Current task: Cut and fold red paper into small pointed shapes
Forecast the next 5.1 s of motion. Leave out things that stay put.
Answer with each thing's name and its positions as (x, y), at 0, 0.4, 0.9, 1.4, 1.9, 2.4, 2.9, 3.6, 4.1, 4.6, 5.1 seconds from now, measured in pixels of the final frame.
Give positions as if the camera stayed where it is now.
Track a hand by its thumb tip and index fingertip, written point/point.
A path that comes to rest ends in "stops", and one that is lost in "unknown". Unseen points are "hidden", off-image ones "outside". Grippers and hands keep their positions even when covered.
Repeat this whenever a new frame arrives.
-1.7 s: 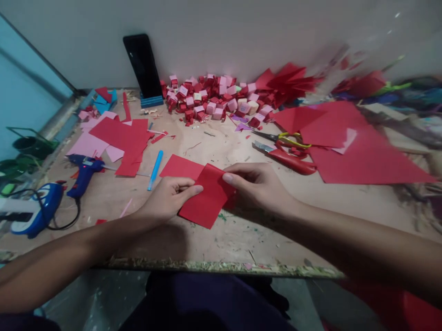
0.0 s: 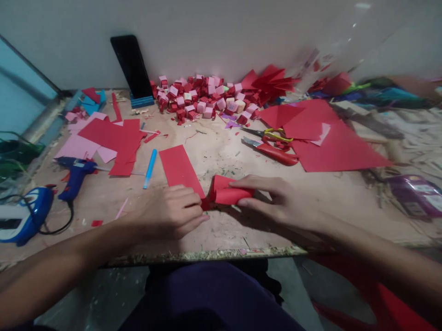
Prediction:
red paper strip with creases: (227, 192) (219, 184) (217, 180) (218, 181) (221, 180) (222, 180) (222, 182) (220, 182) (218, 181) (220, 184) (220, 184)
red utility knife: (272, 152) (272, 152) (268, 152) (269, 163) (234, 196) (237, 199) (243, 197) (255, 200) (265, 202) (277, 187) (276, 181)
left hand: (206, 215)/(195, 216) (205, 213)/(206, 209) (209, 219)/(210, 207) (208, 224)/(210, 220) (205, 237)/(213, 222) (200, 238)/(211, 223) (197, 245)/(214, 227) (196, 251)/(213, 230) (199, 244)/(214, 227) (206, 221)/(211, 216) (195, 215)/(214, 206)
right hand: (235, 200)/(227, 192) (225, 163)/(218, 163) (265, 161)/(264, 151) (277, 167)/(258, 157) (240, 200)/(225, 197) (245, 199)/(230, 197) (251, 197)/(234, 197) (266, 205)/(245, 195) (274, 204)/(257, 199) (282, 192)/(270, 183) (277, 189)/(265, 172)

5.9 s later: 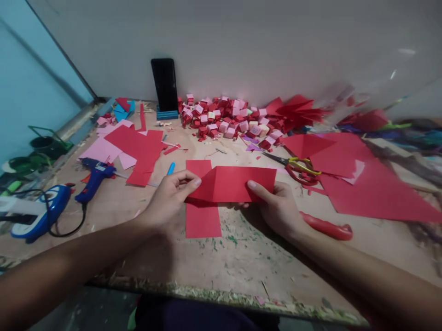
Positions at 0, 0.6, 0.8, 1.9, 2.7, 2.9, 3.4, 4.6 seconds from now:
red paper strip with creases: (236, 185) (230, 193) (240, 187) (244, 181) (238, 197) (238, 197) (238, 197) (219, 195)
small red paper triangle: hidden hidden (199, 192) (200, 181) (244, 179) (311, 108) (321, 101) hidden
left hand: (202, 179)/(199, 187) (205, 181)/(200, 191) (204, 177)/(197, 186) (203, 183)/(197, 173) (217, 207)/(215, 192) (216, 213)/(217, 209) (217, 225)/(214, 228) (201, 195)/(207, 197)
right hand: (246, 180)/(243, 191) (245, 186)/(246, 199) (246, 183)/(245, 196) (248, 179)/(245, 186) (260, 168)/(262, 177) (323, 112)/(330, 117) (317, 111)/(315, 117) (247, 190)/(242, 191)

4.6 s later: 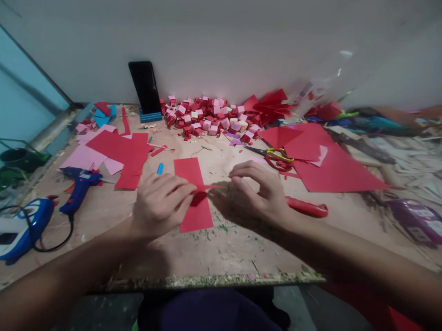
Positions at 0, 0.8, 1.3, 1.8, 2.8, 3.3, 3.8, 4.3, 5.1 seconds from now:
red paper strip with creases: (207, 188) (190, 179) (194, 192) (195, 197) (200, 201) (200, 204) (200, 205) (200, 207) (201, 209)
left hand: (190, 190)/(196, 190) (189, 180)/(190, 163) (187, 172)/(182, 173) (196, 181)/(193, 180) (201, 195)/(190, 207) (200, 195)/(190, 208) stops
right hand: (231, 180)/(227, 181) (204, 171)/(201, 181) (214, 165)/(211, 185) (200, 187)/(202, 194) (202, 184)/(204, 189) (201, 183)/(207, 190) (199, 186)/(209, 191) (202, 185)/(205, 189) (204, 177)/(207, 186)

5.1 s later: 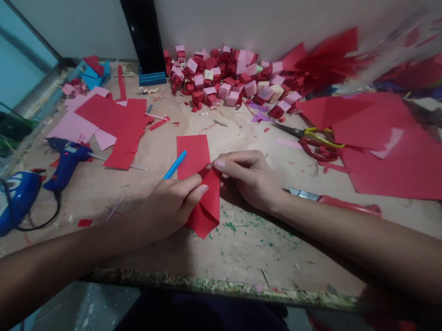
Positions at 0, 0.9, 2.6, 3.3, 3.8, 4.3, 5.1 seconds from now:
red paper strip with creases: (205, 201) (197, 182) (187, 163) (203, 160) (203, 167) (200, 174) (200, 181)
left hand: (201, 186)/(191, 202) (192, 168)/(181, 186) (183, 147)/(180, 161) (198, 159)/(193, 160) (181, 158)/(190, 159) (194, 162)/(190, 159) (195, 160)/(196, 170)
right hand: (211, 163)/(214, 175) (198, 179)/(213, 194) (216, 161)/(210, 136) (213, 158)/(217, 160) (219, 163)/(210, 157) (222, 159)/(208, 152) (208, 169)/(205, 178)

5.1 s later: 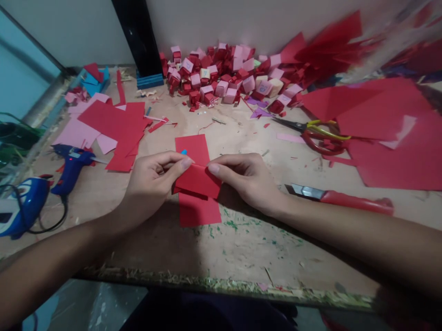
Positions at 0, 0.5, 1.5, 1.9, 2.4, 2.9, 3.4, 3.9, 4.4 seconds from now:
red paper strip with creases: (198, 180) (194, 181) (188, 177) (196, 173) (219, 181) (223, 199) (218, 198) (233, 195) (232, 199)
red utility knife: (339, 199) (339, 199) (339, 199) (339, 199) (339, 199) (339, 199) (339, 199) (339, 199) (329, 199)
left hand: (192, 160)/(194, 169) (189, 159)/(191, 171) (185, 156)/(185, 164) (197, 161)/(190, 166) (210, 188)/(203, 201) (206, 200)/(192, 212) (207, 224)/(201, 226) (215, 226)/(219, 214) (214, 226)/(222, 219)
right hand: (205, 169)/(203, 177) (204, 172)/(202, 178) (203, 169)/(204, 181) (209, 161)/(211, 170) (232, 173)/(232, 183) (238, 196)/(229, 180) (240, 202)/(228, 198) (259, 178)/(249, 173) (335, 211)/(329, 199)

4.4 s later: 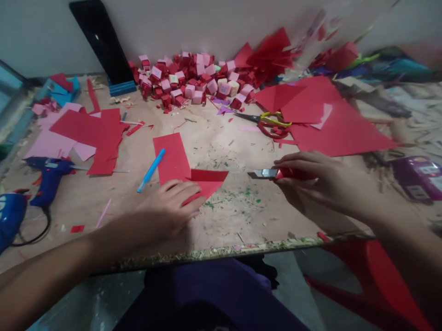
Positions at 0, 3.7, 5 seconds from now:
red paper strip with creases: (207, 182) (212, 176) (193, 172)
red utility knife: (285, 173) (268, 185) (274, 159)
left hand: (195, 206)/(201, 200) (198, 216)/(205, 206) (175, 169)/(179, 163)
right hand: (281, 177)/(278, 171) (262, 190)/(266, 188) (195, 148)/(197, 145)

